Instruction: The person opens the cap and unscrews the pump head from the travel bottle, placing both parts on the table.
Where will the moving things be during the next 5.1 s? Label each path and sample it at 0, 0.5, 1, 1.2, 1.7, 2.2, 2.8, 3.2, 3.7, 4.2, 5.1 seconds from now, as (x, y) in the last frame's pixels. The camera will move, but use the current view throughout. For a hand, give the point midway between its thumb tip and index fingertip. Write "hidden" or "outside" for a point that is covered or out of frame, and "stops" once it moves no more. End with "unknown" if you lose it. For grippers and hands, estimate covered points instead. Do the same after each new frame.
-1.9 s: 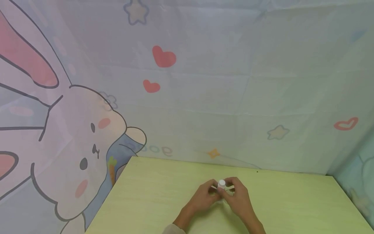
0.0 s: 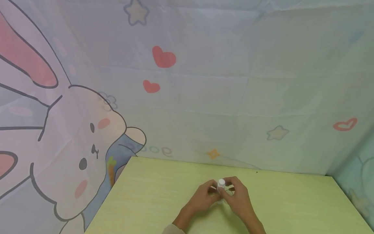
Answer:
white pump head: (221, 185) (221, 184) (221, 184) (222, 184) (222, 183) (222, 183) (223, 183) (223, 182) (223, 181) (225, 180) (229, 179)
right hand: (217, 181) (217, 180) (217, 180) (217, 180) (217, 180) (218, 180) (219, 179) (219, 178) (220, 178) (221, 176) (224, 174)

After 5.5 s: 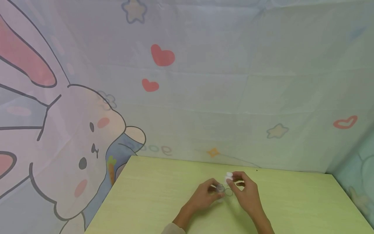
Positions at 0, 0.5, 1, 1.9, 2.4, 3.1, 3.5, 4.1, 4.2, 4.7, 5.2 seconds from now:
white pump head: (228, 177) (229, 178) (232, 178) (237, 180) (237, 181) (238, 185) (237, 186) (237, 187) (237, 188) (237, 190) (237, 193)
right hand: (225, 173) (225, 173) (228, 173) (232, 174) (233, 176) (233, 179) (233, 181) (233, 183) (233, 183) (233, 185) (233, 187)

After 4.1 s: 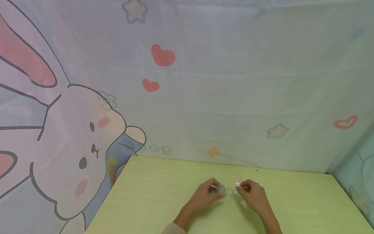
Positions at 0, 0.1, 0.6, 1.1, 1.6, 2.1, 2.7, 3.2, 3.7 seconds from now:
white pump head: (237, 187) (237, 188) (237, 190) (237, 192) (236, 194) stops
right hand: (233, 183) (233, 183) (233, 185) (233, 187) stops

